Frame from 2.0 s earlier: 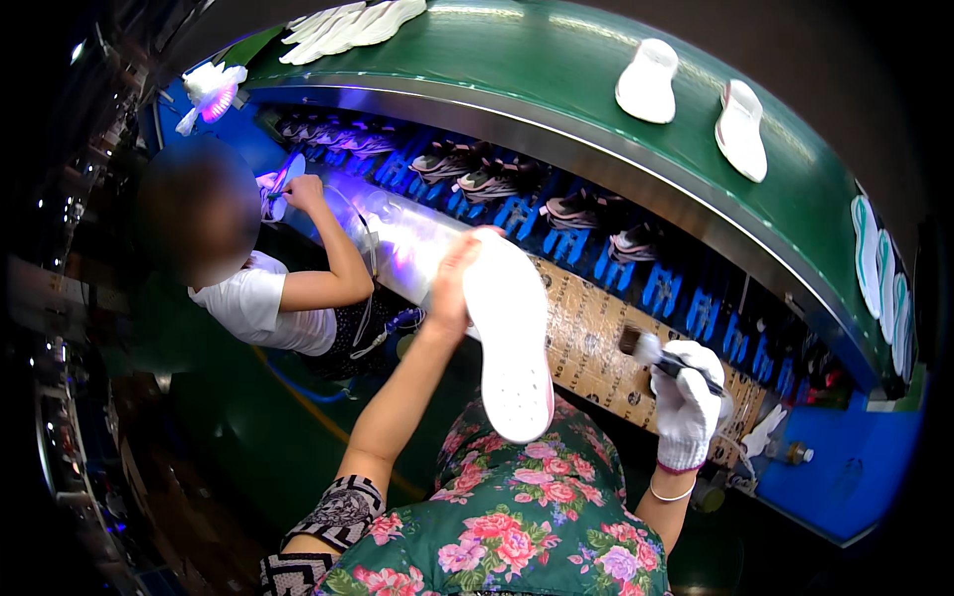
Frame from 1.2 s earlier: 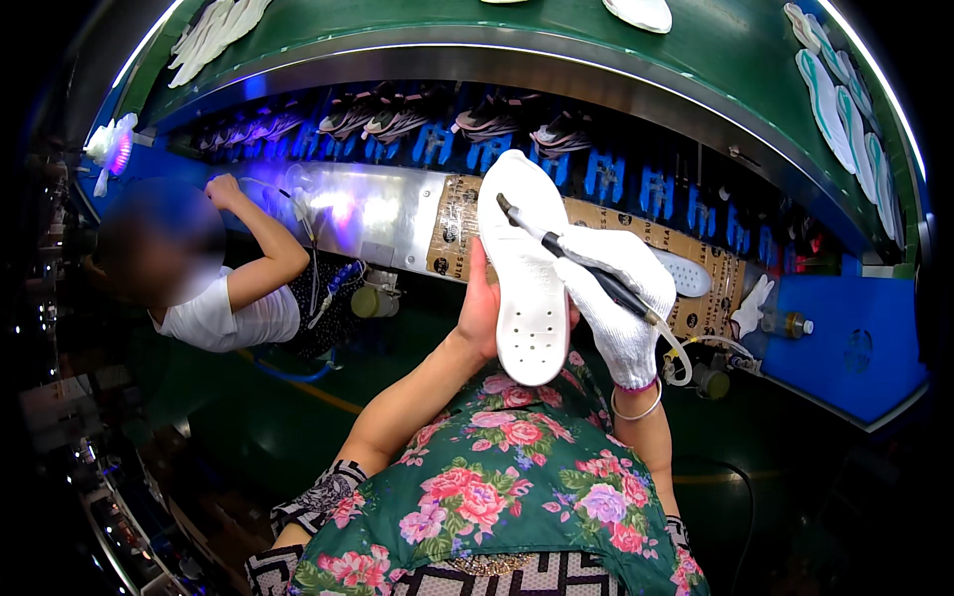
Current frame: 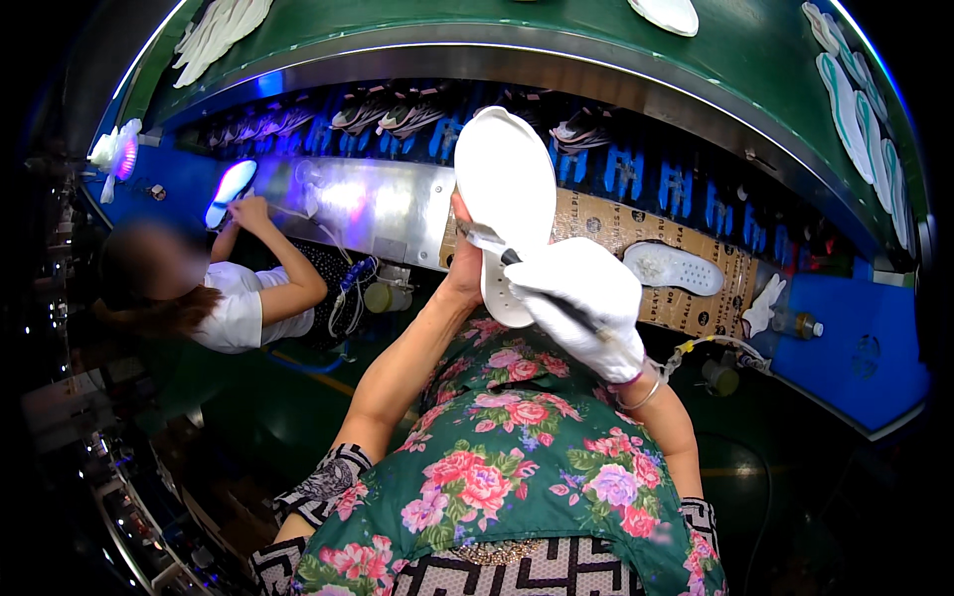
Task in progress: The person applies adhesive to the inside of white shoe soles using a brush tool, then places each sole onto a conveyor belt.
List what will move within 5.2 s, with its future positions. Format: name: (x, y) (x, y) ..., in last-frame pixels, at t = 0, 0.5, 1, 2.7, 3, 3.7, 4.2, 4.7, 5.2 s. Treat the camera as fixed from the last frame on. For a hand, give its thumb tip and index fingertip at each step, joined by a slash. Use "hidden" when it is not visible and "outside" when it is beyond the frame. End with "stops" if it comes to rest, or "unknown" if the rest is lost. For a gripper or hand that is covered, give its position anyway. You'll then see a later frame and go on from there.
white shoe sole with pink stripe: (507, 213) (488, 184) (475, 172) (559, 215) (554, 223) (560, 247) (563, 249) (555, 242) (552, 234)
black glue brush with hose: (522, 268) (529, 256) (514, 293) (624, 232) (603, 243) (592, 246) (574, 241) (575, 234) (560, 251)
left hand: (449, 193)/(528, 181) (420, 172)/(535, 181) (411, 159)/(517, 168) (540, 201)/(577, 206) (545, 224)/(568, 217) (508, 230)/(571, 228) (524, 237)/(583, 228) (515, 230)/(580, 221) (517, 227)/(590, 225)
right hand: (535, 285)/(525, 264) (530, 290)/(516, 272) (521, 307)/(511, 289) (617, 237)/(620, 216) (600, 252)/(604, 233) (591, 262)/(595, 239) (575, 259)/(582, 231) (575, 257)/(581, 231) (560, 277)/(562, 252)

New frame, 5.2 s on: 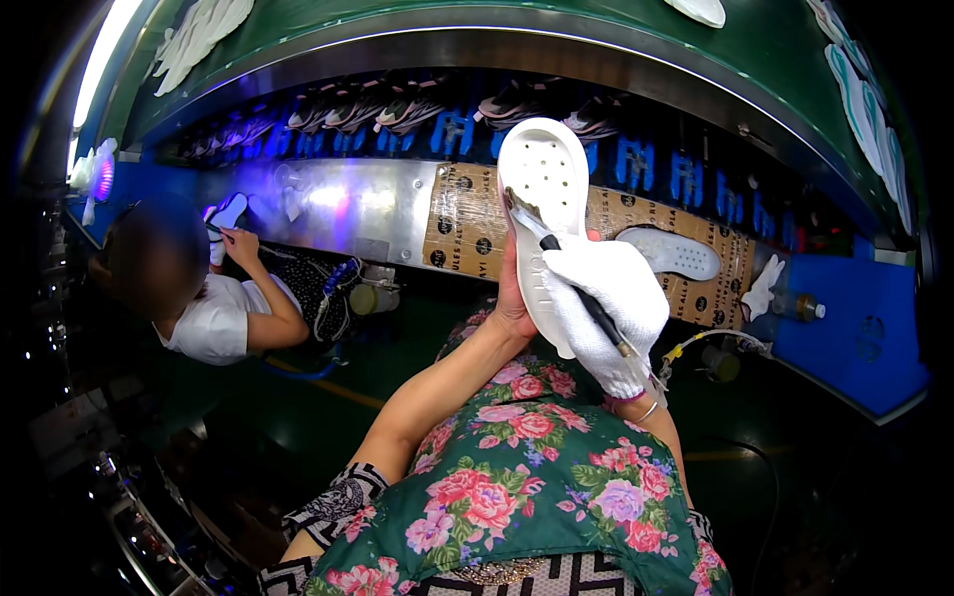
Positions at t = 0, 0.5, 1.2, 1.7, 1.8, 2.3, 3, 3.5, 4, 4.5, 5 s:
white shoe sole with pink stripe: (543, 231) (544, 234) (539, 220) (545, 223) (545, 221) (530, 205) (537, 194) (549, 205) (552, 213) (558, 216) (561, 222)
black glue brush with hose: (558, 253) (576, 241) (567, 250) (569, 251) (559, 259) (586, 252) (595, 265) (604, 265) (606, 259) (608, 250) (619, 267)
left hand: (504, 227)/(581, 217) (503, 224)/(571, 210) (490, 215)/(569, 201) (494, 217)/(574, 202) (491, 218)/(574, 202) (481, 199)/(569, 189) (466, 182)/(559, 167) (498, 185)/(562, 176) (504, 191)/(569, 186) (511, 187)/(573, 184) (516, 190)/(582, 188)
right hand: (559, 282)/(560, 256) (569, 271)/(578, 244) (562, 280)/(563, 256) (564, 284)/(565, 260) (565, 283)/(568, 258) (580, 278)/(586, 255) (593, 280)/(601, 255) (605, 274)/(611, 253) (608, 270)/(615, 249) (605, 272)/(614, 247) (620, 275)/(624, 250)

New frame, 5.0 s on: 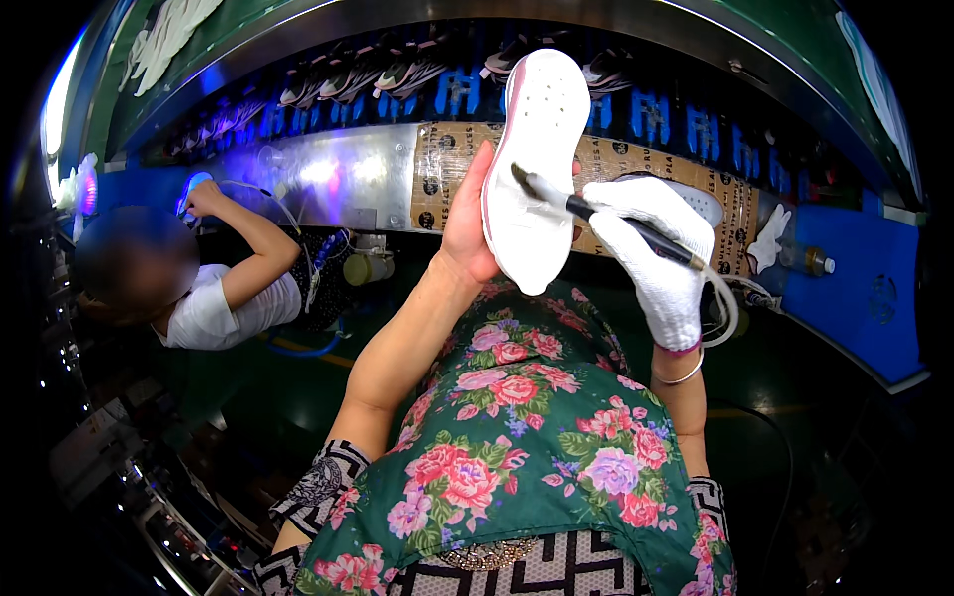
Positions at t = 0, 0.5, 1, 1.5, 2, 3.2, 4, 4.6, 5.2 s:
white shoe sole with pink stripe: (534, 170) (547, 193) (541, 169) (554, 179) (573, 195) (606, 185) (605, 194) (600, 201) (611, 204)
black glue brush with hose: (592, 212) (621, 156) (577, 247) (623, 188) (643, 170) (670, 156) (656, 151) (645, 152) (653, 166)
left hand: (482, 140)/(554, 133) (505, 160)/(573, 164) (492, 139)/(564, 140) (504, 145)/(575, 145) (523, 160)/(592, 168) (546, 226)/(557, 164) (568, 251)/(567, 187) (573, 273)/(585, 223) (308, 29)/outside
right hand: (593, 220)/(596, 192) (623, 165)/(622, 145) (581, 260)/(581, 233) (642, 187)/(635, 163) (656, 161)/(655, 126) (709, 147)/(679, 118) (691, 161)/(662, 128) (675, 163)/(653, 131) (684, 172)/(655, 143)

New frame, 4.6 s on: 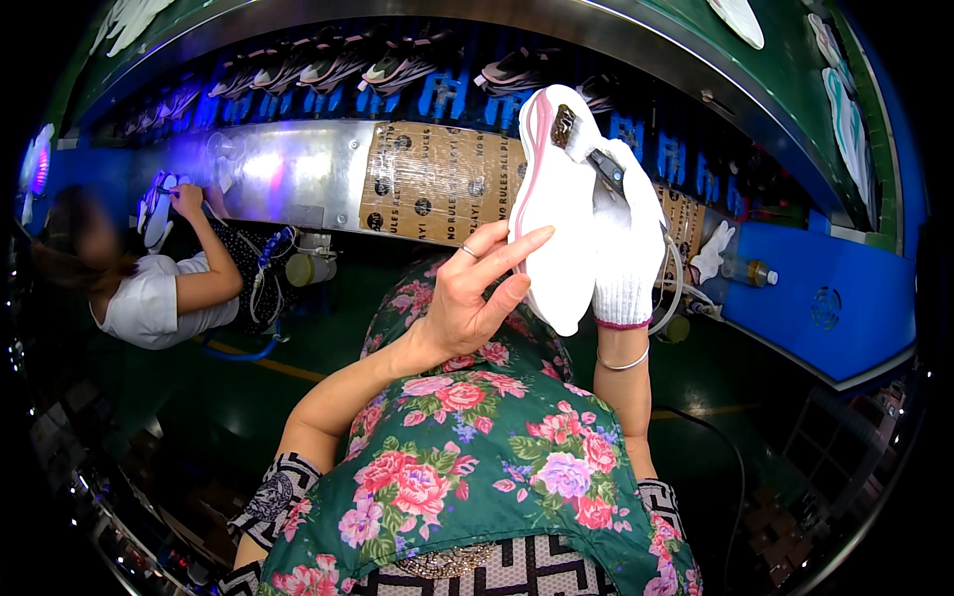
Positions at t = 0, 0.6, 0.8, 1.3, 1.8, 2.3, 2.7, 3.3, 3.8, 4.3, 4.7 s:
white shoe sole with pink stripe: (556, 209) (564, 215) (555, 222) (536, 206) (513, 196) (496, 179) (496, 156) (496, 135) (514, 136) (533, 141) (545, 138)
black glue brush with hose: (604, 164) (609, 177) (600, 181) (593, 169) (566, 167) (545, 196) (543, 234) (509, 258) (520, 234) (477, 270) (466, 277)
left hand: (529, 279)/(540, 230) (284, 7)/outside outside outside (462, 174)/(528, 183) (435, 160)/(517, 158) (437, 141)/(532, 143) (425, 111)/(529, 117) (436, 100)/(539, 122) (458, 97)/(541, 122) (463, 93)/(545, 118)
right hand: (633, 176)/(613, 144) (639, 185)/(612, 156) (639, 194)/(607, 160) (629, 178)/(598, 142) (586, 174)/(580, 137) (542, 222)/(551, 186) (538, 259)/(543, 222) (516, 285)/(513, 248) (514, 269)/(516, 237) (486, 308)/(473, 279) (478, 316)/(462, 291)

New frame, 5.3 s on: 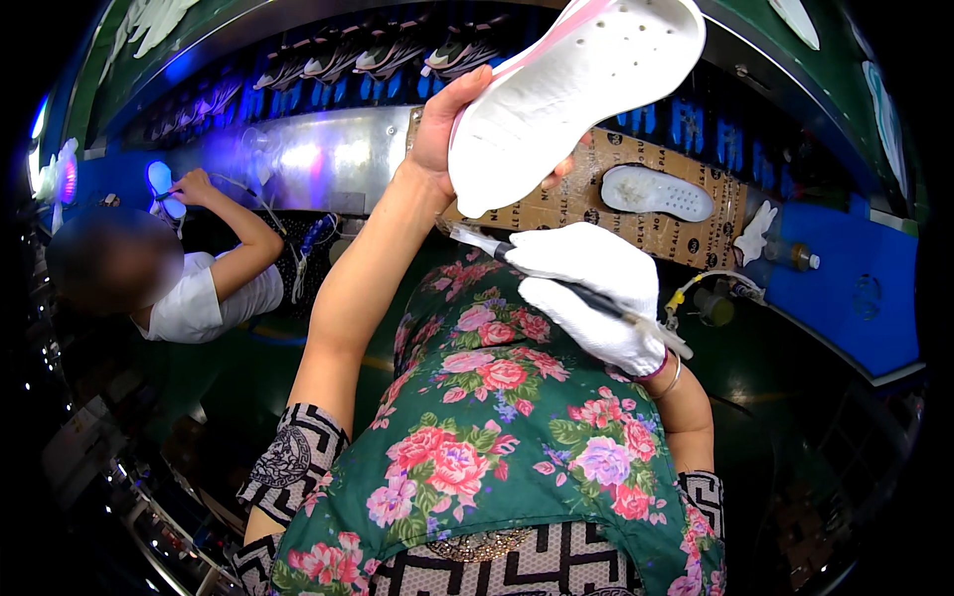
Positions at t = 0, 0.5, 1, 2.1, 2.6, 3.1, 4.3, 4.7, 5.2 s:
white shoe sole with pink stripe: (566, 98) (550, 149) (518, 113) (496, 101) outside outside hidden hidden hidden
white shoe sole with pink stripe: hidden hidden hidden hidden outside outside (493, 249) (505, 211) (522, 202)
black glue brush with hose: (517, 258) (668, 115) (546, 201) (660, 203) (638, 203) (633, 186) (560, 186) (561, 174) (538, 168)
left hand: (469, 56)/(571, 74) (479, 114)/(566, 128) (439, 93)/(530, 93) (459, 140)/(516, 94) outside outside (434, 185)/(521, 193) (432, 172)/(554, 179) (459, 166)/(551, 157)
right hand: (530, 280)/(525, 247) (654, 134)/(661, 108) (543, 240)/(540, 210) (691, 208)/(675, 193) (671, 213)/(651, 189) (670, 197)/(646, 169) (570, 193)/(568, 168) (571, 184)/(574, 160) (540, 205)/(537, 175)

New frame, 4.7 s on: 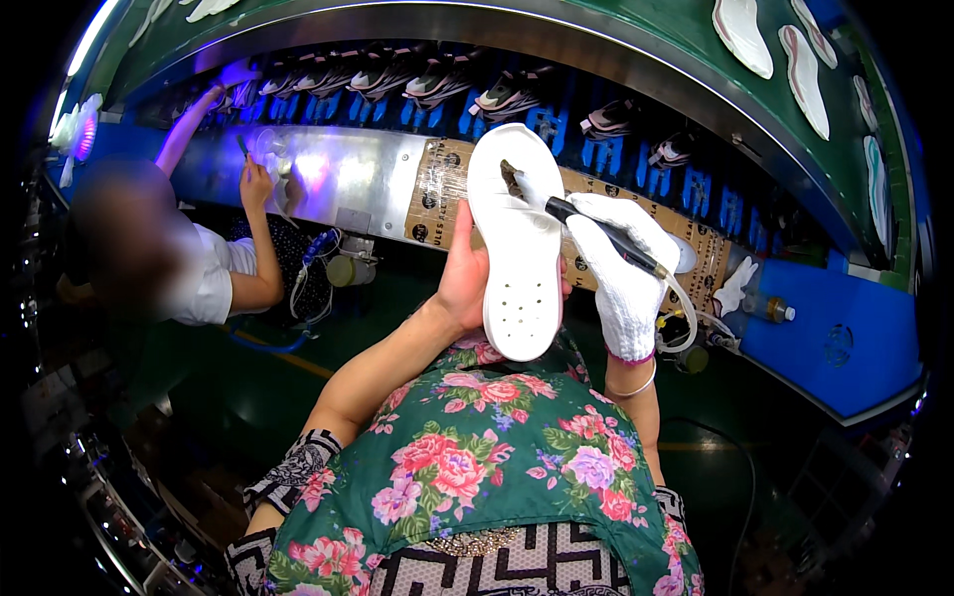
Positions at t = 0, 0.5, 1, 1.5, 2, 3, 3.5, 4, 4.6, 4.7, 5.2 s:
white shoe sole with pink stripe: (517, 241) (532, 235) (513, 211) (494, 180) (466, 147) (527, 182) (519, 206) (508, 204) (511, 181) (512, 176) (497, 175)
black glue brush with hose: (569, 215) (552, 207) (528, 243) (537, 224) (510, 259) (483, 275) (485, 271) (487, 266) (478, 273) (497, 251) (568, 202)
left hand: (451, 200)/(559, 220) (478, 198)/(556, 201) (456, 173)/(539, 177) (413, 148)/(513, 150) (392, 131)/(507, 142) (513, 119)/(547, 156) (562, 163)/(548, 182) (565, 175)/(543, 180) (559, 138)/(541, 159) (553, 131)/(539, 157) (472, 127)/(532, 140)
right hand: (577, 224)/(582, 204) (549, 240)/(551, 213) (535, 261)/(538, 237) (538, 253)/(541, 225) (511, 286)/(510, 257) (493, 301)/(481, 278) (493, 297)/(485, 273) (496, 294)/(485, 270) (488, 302)/(480, 278) (497, 285)/(494, 260) (579, 210)/(578, 187)

